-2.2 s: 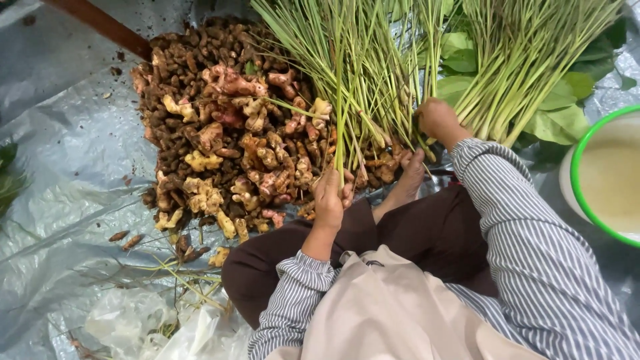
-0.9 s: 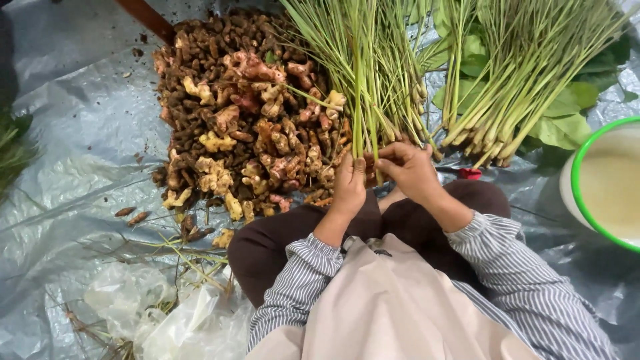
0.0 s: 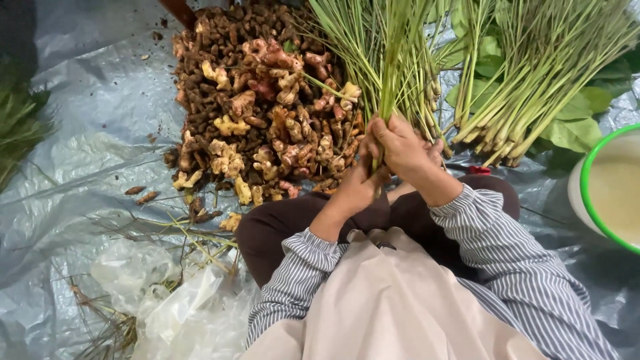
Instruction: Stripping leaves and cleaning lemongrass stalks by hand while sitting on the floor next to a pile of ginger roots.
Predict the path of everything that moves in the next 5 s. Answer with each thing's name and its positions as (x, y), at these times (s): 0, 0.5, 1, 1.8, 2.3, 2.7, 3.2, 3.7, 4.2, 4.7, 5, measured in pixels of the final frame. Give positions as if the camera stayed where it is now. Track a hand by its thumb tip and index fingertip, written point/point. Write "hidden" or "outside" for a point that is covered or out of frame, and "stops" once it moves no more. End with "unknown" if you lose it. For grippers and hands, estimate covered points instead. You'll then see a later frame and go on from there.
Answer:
small bunch of lemongrass stalks: (390, 75) (253, 84) (252, 104) (208, 162) (198, 161) (225, 142) (240, 121) (260, 129) (271, 137) (244, 181) (249, 134)
left hand: (388, 170)/(384, 160) (326, 132)/(340, 137) (357, 141)/(360, 147) (306, 146)/(316, 152) (298, 147)/(308, 153) (325, 158)/(332, 162) (345, 157)/(349, 161) (350, 160)/(355, 167) (325, 150)/(338, 156) (341, 147)/(343, 149) (360, 151)/(363, 155)
right hand: (377, 117)/(368, 132) (412, 124)/(366, 124) (379, 127)/(372, 150) (365, 165)/(366, 162) (356, 164)/(358, 163) (357, 143)/(362, 136) (366, 157)/(368, 151) (363, 163)/(362, 156) (397, 136)/(397, 139) (378, 175)/(365, 162) (367, 159)/(366, 145)

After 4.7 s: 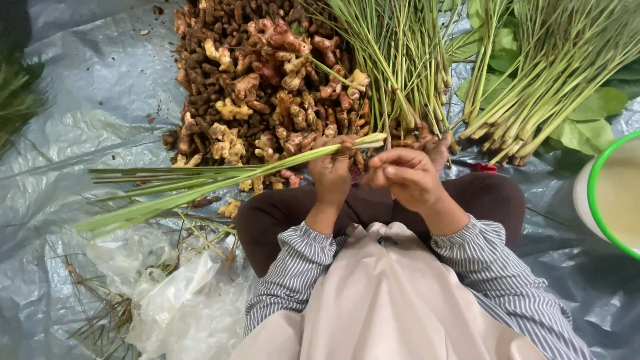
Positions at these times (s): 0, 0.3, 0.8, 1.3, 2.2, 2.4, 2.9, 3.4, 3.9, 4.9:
small bunch of lemongrass stalks: (250, 173) (256, 125) (252, 177) (278, 152) (252, 203) (252, 202) (258, 211) (243, 166) (285, 140) (254, 131)
left hand: (350, 141)/(352, 144) (370, 146)/(373, 151) (354, 138)/(355, 141) (333, 144)/(346, 147) (355, 142)/(360, 143) (361, 141)/(366, 140) (362, 142)/(365, 142) (353, 144)/(359, 147) (363, 147)/(372, 152) (372, 147)/(371, 154)
right hand: (387, 171)/(375, 157) (377, 155)/(377, 140) (369, 188)/(400, 184) (442, 126)/(402, 112) (376, 180)/(375, 183) (387, 181)/(395, 152) (381, 175)/(388, 172) (424, 167)/(402, 134) (433, 147)/(421, 147) (385, 172)/(369, 169)

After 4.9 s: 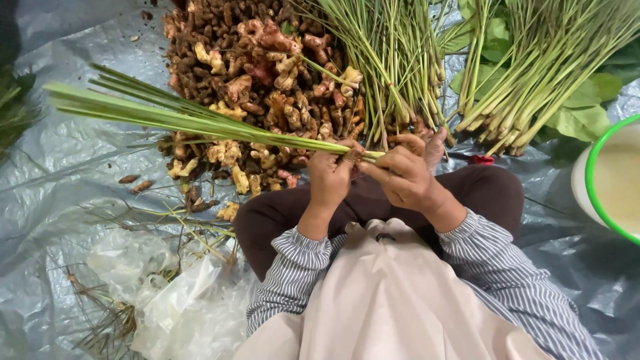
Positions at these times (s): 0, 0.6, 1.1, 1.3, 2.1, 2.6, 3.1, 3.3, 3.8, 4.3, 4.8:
small bunch of lemongrass stalks: (245, 133) (231, 158) (254, 167) (255, 171) (261, 165) (282, 81) (296, 76) (337, 74) (341, 69) stops
left hand: (363, 145)/(363, 152) (356, 152)/(361, 153) (347, 152)/(356, 155) (355, 157)/(362, 160) (354, 146)/(360, 149) (391, 164)/(386, 156) (366, 149)/(354, 137) (383, 161)/(380, 144) (369, 141)/(369, 123) (374, 140)/(369, 120) (377, 135)/(373, 126)
right hand: (376, 170)/(360, 168) (433, 149)/(441, 104) (418, 148)/(435, 152) (413, 149)/(427, 143) (382, 158)/(383, 148) (367, 171)/(371, 158) (370, 173)/(379, 174) (366, 179)/(374, 178) (364, 174)/(376, 176) stops

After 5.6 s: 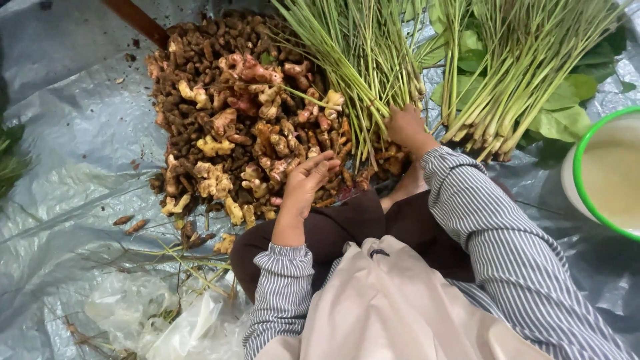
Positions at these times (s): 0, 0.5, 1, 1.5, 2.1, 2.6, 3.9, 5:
small bunch of lemongrass stalks: hidden hidden (553, 61) (441, 85) (364, 92) (350, 90) (293, 92) (248, 127)
left hand: (327, 161)/(331, 152) (332, 165)/(336, 156) (330, 172)/(336, 162) (390, 154)/(397, 148) (375, 171)/(380, 168) (365, 167)/(373, 156) (343, 155)/(354, 157) (334, 154)/(334, 157)
right hand: (384, 119)/(392, 108) (487, 101)/(513, 86) (512, 103)/(524, 100) (417, 128)/(413, 120) (429, 121)/(442, 123) (437, 116)/(437, 124) (347, 178)/(346, 152) (350, 171)/(347, 160)

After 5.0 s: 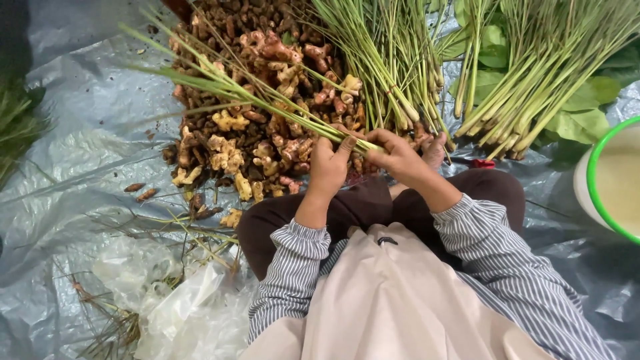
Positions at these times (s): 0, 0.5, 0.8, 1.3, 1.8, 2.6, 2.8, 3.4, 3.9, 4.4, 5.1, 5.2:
small bunch of lemongrass stalks: (265, 104) (259, 109) (257, 110) (269, 101) (265, 100) (265, 103) (269, 103) (268, 104) (275, 103) (282, 103) (302, 85) (307, 75)
single lemongrass stalk: hidden (335, 85) (524, 61) hidden hidden hidden hidden hidden hidden hidden hidden hidden
left hand: (351, 136)/(350, 139) (351, 134)/(347, 134) (341, 131)/(338, 133) (350, 138)/(346, 138) (345, 136)/(341, 136) (344, 141)/(339, 138) (348, 143)/(344, 141) (348, 150)/(343, 145) (351, 150)/(348, 147) (354, 149)/(350, 149) (371, 138)/(367, 139) (376, 130)/(375, 130)
right hand: (364, 155)/(362, 145) (395, 124)/(388, 133) (510, 77)/(502, 86) (448, 108)/(451, 105) (496, 86)/(498, 82) (535, 93)/(544, 94) (509, 101)/(528, 99) (516, 103)/(519, 103) (532, 115)/(546, 85) (518, 113)/(532, 112) (482, 93)/(486, 71) (437, 111)/(441, 86)

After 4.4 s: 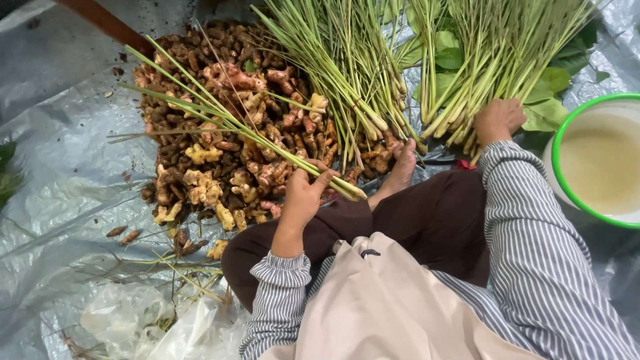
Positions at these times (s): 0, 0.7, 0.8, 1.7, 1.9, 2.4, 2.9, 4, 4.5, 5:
small bunch of lemongrass stalks: (252, 135) (269, 116) (272, 106) (247, 94) (274, 92) (243, 110) (253, 106) (224, 157) (216, 172) (236, 200)
left hand: (329, 171)/(326, 171) (343, 160)/(340, 160) (346, 152)/(346, 152) (325, 139)/(330, 130) (326, 140)/(335, 123) (324, 140)/(322, 134) (324, 150)/(318, 141) (320, 149)/(316, 151) (312, 158)/(309, 161) (314, 182)/(304, 164)
right hand: (486, 114)/(499, 112) (442, 107)/(443, 86) (401, 129)/(402, 106) (345, 168)/(339, 133) (347, 176)/(349, 145) (345, 165)/(346, 144) (353, 166)/(345, 165) (396, 122)/(341, 111) (339, 140)/(340, 145) (324, 147)/(330, 150)

